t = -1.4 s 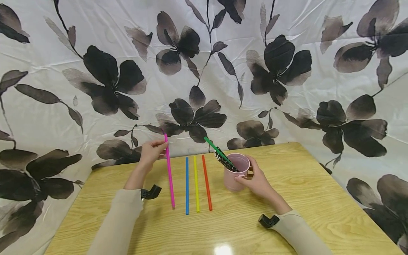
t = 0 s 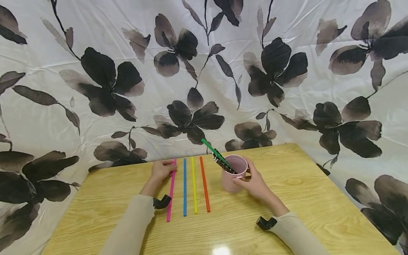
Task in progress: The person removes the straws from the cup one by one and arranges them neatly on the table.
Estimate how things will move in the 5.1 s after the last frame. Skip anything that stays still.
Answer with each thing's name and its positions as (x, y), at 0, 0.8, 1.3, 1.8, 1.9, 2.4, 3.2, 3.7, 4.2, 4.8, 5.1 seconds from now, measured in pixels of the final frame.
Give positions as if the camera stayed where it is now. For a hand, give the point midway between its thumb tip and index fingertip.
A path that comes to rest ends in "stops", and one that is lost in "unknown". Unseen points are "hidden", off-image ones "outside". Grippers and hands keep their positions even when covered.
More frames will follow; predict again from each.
left hand: (171, 163) (173, 164) (173, 166) (173, 166) (173, 166) (173, 166) (172, 166) (175, 156) (195, 149) (207, 150) (209, 149)

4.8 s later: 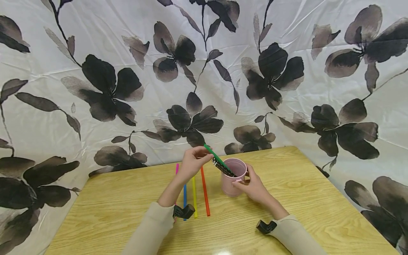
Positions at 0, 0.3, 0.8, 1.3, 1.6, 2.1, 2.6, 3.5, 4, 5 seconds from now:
green straw: (219, 160) (220, 160) (211, 151) (183, 142) (173, 155) (161, 175) (158, 189) (158, 187) (152, 181) (162, 189)
left hand: (206, 153) (208, 152) (196, 138) (168, 129) (159, 131) (153, 145) (155, 157) (157, 159) (157, 161) (161, 167)

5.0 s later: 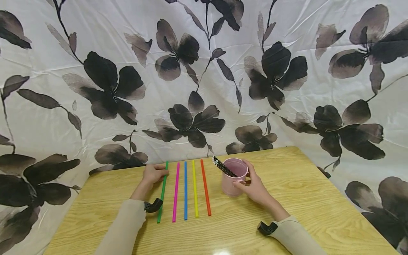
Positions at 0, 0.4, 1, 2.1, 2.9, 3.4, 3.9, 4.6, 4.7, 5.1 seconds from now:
left hand: (162, 168) (163, 170) (164, 172) (164, 172) (164, 171) (168, 164) (194, 165) (213, 172) stops

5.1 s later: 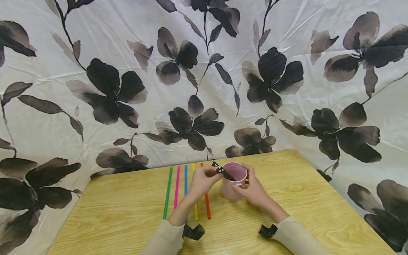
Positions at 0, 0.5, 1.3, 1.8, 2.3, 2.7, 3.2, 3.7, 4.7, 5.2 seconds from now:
black finely patterned straw: (224, 174) (224, 173) (158, 146) (111, 165) (118, 187) (133, 192) (146, 198) (152, 200) (158, 200) (159, 200)
left hand: (216, 173) (214, 170) (146, 136) (102, 146) (116, 164) (130, 170) (144, 175) (151, 178) (157, 180) (158, 181)

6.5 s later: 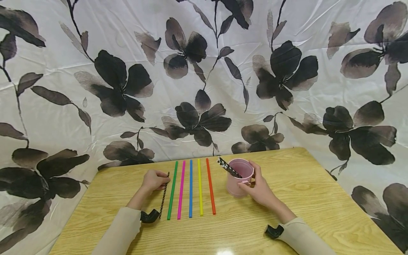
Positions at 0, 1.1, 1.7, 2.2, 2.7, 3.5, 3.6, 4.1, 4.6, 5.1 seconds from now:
black straw with white spots: hidden hidden hidden hidden (229, 171) (228, 170) (224, 167) (193, 153) (150, 155) (137, 173)
left hand: (164, 176) (163, 165) (198, 161) (212, 162) (219, 166) (213, 162) (210, 160) (180, 144) (138, 137) (131, 146)

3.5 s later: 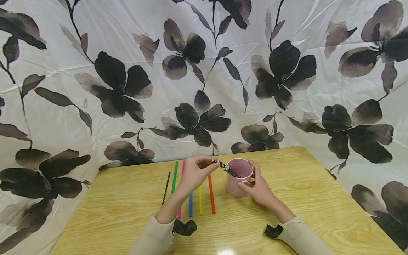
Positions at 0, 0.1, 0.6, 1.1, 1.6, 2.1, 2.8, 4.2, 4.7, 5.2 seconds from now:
black straw with white spots: (226, 169) (223, 166) (191, 153) (149, 155) (137, 173) (142, 181) (146, 188) (155, 195) (156, 196) (159, 196)
left hand: (212, 162) (209, 159) (179, 144) (137, 137) (130, 146) (136, 156) (142, 161) (153, 173) (156, 175) (159, 176)

